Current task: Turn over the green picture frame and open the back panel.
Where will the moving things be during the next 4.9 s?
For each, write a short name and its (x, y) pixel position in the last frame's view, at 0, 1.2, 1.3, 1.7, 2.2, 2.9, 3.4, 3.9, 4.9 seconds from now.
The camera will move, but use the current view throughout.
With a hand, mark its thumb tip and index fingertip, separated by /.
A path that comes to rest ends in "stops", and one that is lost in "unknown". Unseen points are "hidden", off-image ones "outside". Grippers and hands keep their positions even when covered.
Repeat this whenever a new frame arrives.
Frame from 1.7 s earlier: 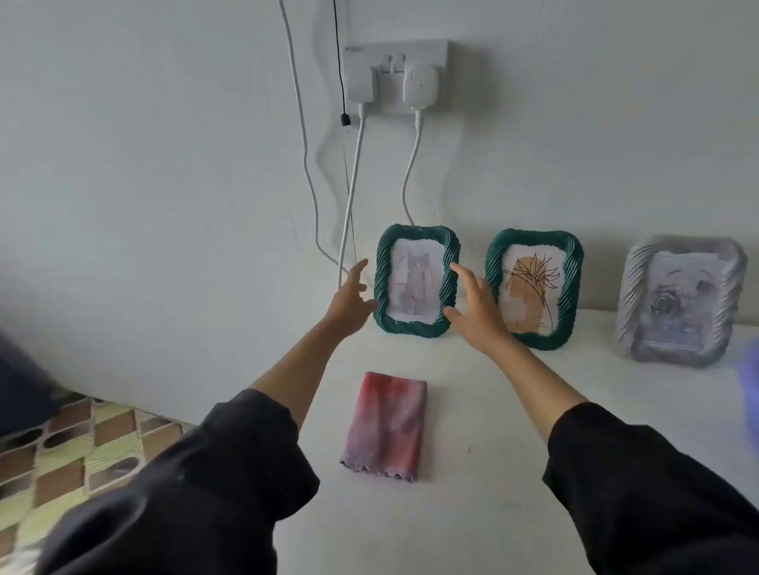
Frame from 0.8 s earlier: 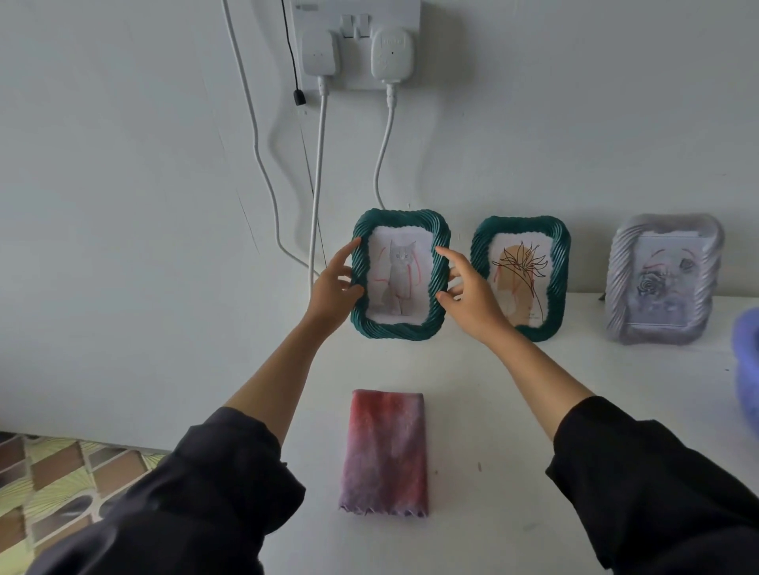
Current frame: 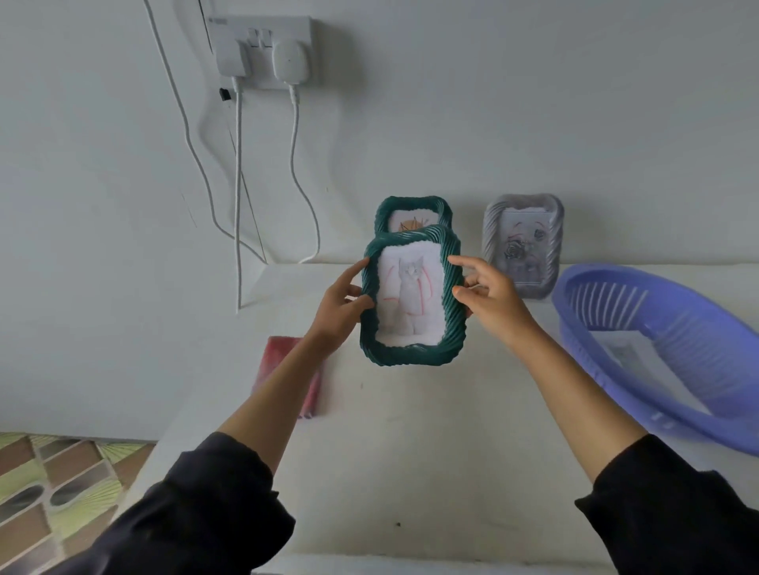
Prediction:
green picture frame: (413, 296) (447, 371) (447, 373) (448, 377) (446, 378) (447, 381) (445, 381) (446, 379) (453, 378)
left hand: (366, 301)/(369, 259) (403, 361)/(423, 346) (403, 365)/(416, 356) (401, 353)/(403, 360) (401, 322)/(408, 321) (412, 325)/(409, 325) (413, 322)/(408, 323) (415, 330)/(410, 329) (422, 431)/(423, 407)
right hand: (455, 287)/(445, 258) (459, 373)/(453, 352) (459, 385)/(455, 360) (458, 388)/(455, 364) (479, 331)/(469, 328) (474, 332)/(467, 332) (467, 330)/(479, 333) (473, 336)/(467, 327) (486, 437)/(488, 417)

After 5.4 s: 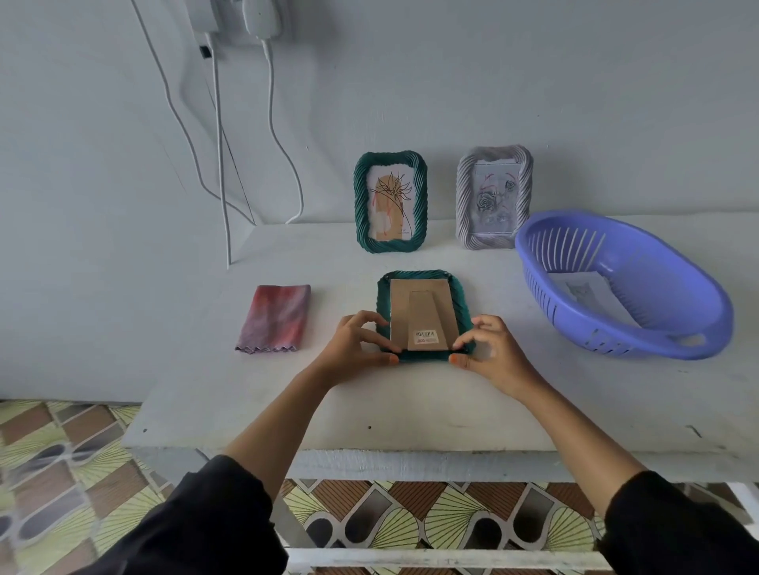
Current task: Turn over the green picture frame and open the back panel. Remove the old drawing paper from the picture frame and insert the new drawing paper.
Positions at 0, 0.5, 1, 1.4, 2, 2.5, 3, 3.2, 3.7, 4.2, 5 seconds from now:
brown cardboard back panel: (423, 314) (424, 314) (423, 315) (424, 310) (360, 286) (344, 307) (350, 314) (343, 314) stops
old cat drawing paper: hidden hidden hidden hidden (424, 315) (424, 315) (424, 315) (424, 315) (425, 313) (429, 298) (525, 312)
left hand: (396, 357)/(399, 346) (393, 322)/(396, 315) (388, 306)/(390, 307) (393, 303)/(401, 302) (332, 289)/(335, 274) (309, 295)/(318, 287) (321, 304)/(327, 297) (382, 301)/(377, 309) (399, 311)/(390, 305) (397, 292)/(396, 293) (495, 307)/(490, 296)
right hand: (447, 361)/(453, 349) (457, 344)/(453, 332) (456, 317)/(451, 306) (455, 318)/(452, 306) (453, 320)/(449, 306) (455, 319)/(450, 306) (453, 320)/(449, 307) (452, 319)/(448, 306) (452, 319)/(448, 305) (465, 300)/(464, 276) (557, 286)/(542, 252)

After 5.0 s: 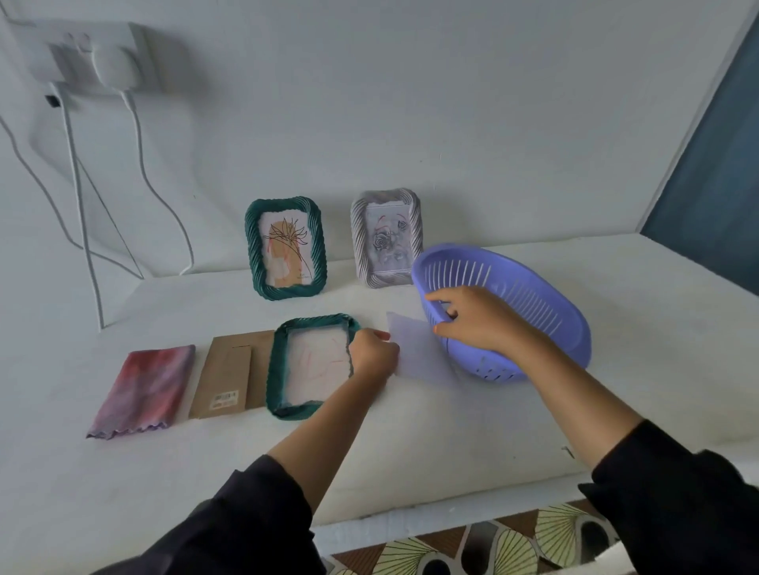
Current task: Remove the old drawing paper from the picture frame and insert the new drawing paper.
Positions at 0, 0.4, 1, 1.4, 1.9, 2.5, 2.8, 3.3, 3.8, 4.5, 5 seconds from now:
old cat drawing paper: (420, 350) (424, 357) (424, 367) stops
new cat drawing paper: (482, 329) (482, 329) (478, 331) (485, 331) (385, 244) (279, 366) (269, 370) (260, 364) (242, 375) stops
left hand: (389, 348)/(387, 336) (398, 351)/(391, 343) (418, 299)/(407, 286) (423, 305)/(413, 288) (398, 263)/(409, 277) (289, 352)/(292, 360) (291, 357)/(283, 346) (296, 359)/(289, 341) (231, 354)/(226, 339) (241, 375)/(207, 345) (233, 366)/(215, 341)
right hand: (435, 325)/(422, 291) (422, 332)/(413, 301) (488, 361)/(510, 343) (520, 328)/(518, 324) (420, 274)/(425, 283) (349, 354)/(356, 331) (346, 353)/(348, 342) (342, 364)/(343, 347) stops

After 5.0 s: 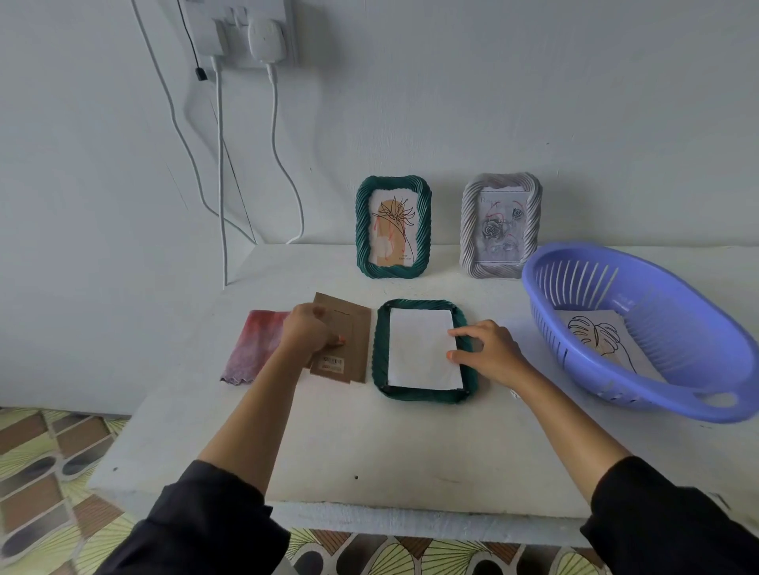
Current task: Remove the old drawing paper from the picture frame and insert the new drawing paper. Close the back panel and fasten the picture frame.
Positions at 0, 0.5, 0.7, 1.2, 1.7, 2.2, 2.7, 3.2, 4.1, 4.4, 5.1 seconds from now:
brown cardboard back panel: (340, 338) (405, 324) (425, 338) (427, 339) (426, 344) (424, 347) stops
left hand: (341, 338)/(324, 311) (408, 323)/(391, 296) (431, 336)/(406, 318) (433, 333)/(409, 323) (432, 336)/(412, 340) (431, 341)/(408, 346) (431, 347)/(404, 338) (403, 343)/(391, 337) (397, 372)/(391, 350) (396, 371)/(392, 349) (393, 363)/(384, 350)
right hand: (446, 354)/(445, 331) (450, 320)/(450, 303) (456, 338)/(451, 318) (462, 336)/(445, 326) (458, 340)/(457, 337) (456, 344)/(460, 349) (449, 355)/(457, 359) (454, 357)/(475, 370) (448, 365)/(463, 374) (447, 369)/(459, 373) (444, 371)/(458, 371)

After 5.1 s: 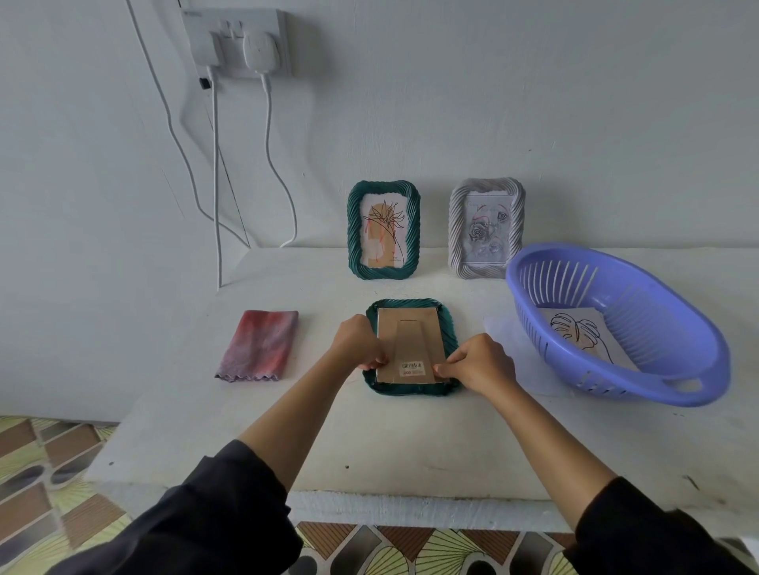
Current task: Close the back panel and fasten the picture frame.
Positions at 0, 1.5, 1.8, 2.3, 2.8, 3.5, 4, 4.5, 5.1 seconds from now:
left hand: (384, 360)/(374, 347) (381, 333)/(380, 330) (376, 332)/(378, 328) (387, 347)/(386, 344) (383, 381)/(384, 369) (382, 379)/(385, 374) (383, 379)/(384, 378) (385, 377)/(380, 376) (383, 372)/(384, 369)
right hand: (432, 365)/(445, 366) (428, 329)/(435, 318) (431, 329)/(440, 318) (437, 356)/(435, 349) (439, 386)/(437, 371) (444, 370)/(450, 372) (447, 371)/(455, 381) (436, 380)/(451, 380) (439, 376)/(454, 383)

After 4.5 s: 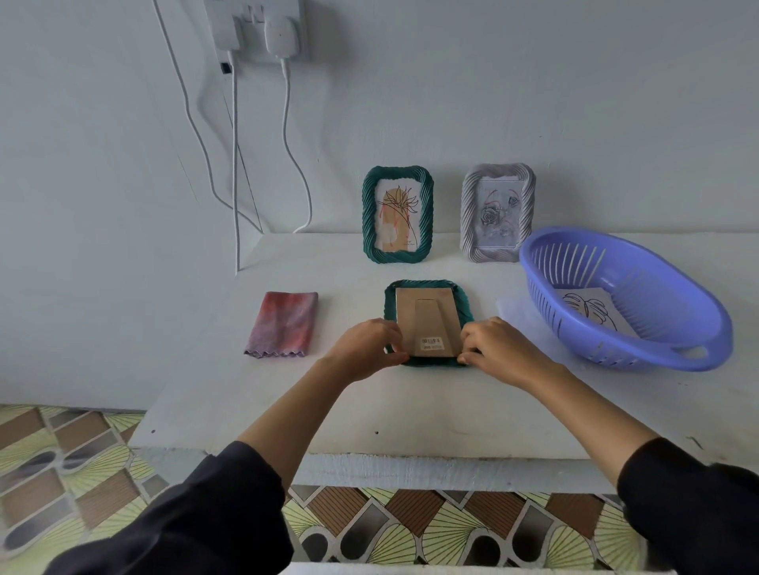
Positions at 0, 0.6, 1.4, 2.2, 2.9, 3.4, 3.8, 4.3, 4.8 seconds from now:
green picture frame: (428, 322) (428, 323) (430, 323) (426, 330) (431, 328) (438, 321) (439, 297) (400, 320) (408, 334)
brown cardboard back panel: (428, 321) (428, 322) (429, 322) (425, 329) (429, 326) (436, 320) (437, 298) hidden hidden
left hand: (407, 352)/(401, 352) (404, 348)/(405, 345) (393, 289)/(391, 291) (399, 287)/(398, 282) (388, 282)/(388, 275) (386, 301)/(388, 294) (409, 242)/(415, 240) (370, 288)/(379, 270) (374, 312)/(368, 295)
right hand: (456, 355)/(469, 355) (458, 351)/(472, 357) (463, 296)/(459, 294) (450, 285)/(447, 278) (461, 285)/(457, 273) (477, 304)/(469, 291) (438, 248)/(436, 251) (434, 306)/(441, 289) (438, 316)/(445, 296)

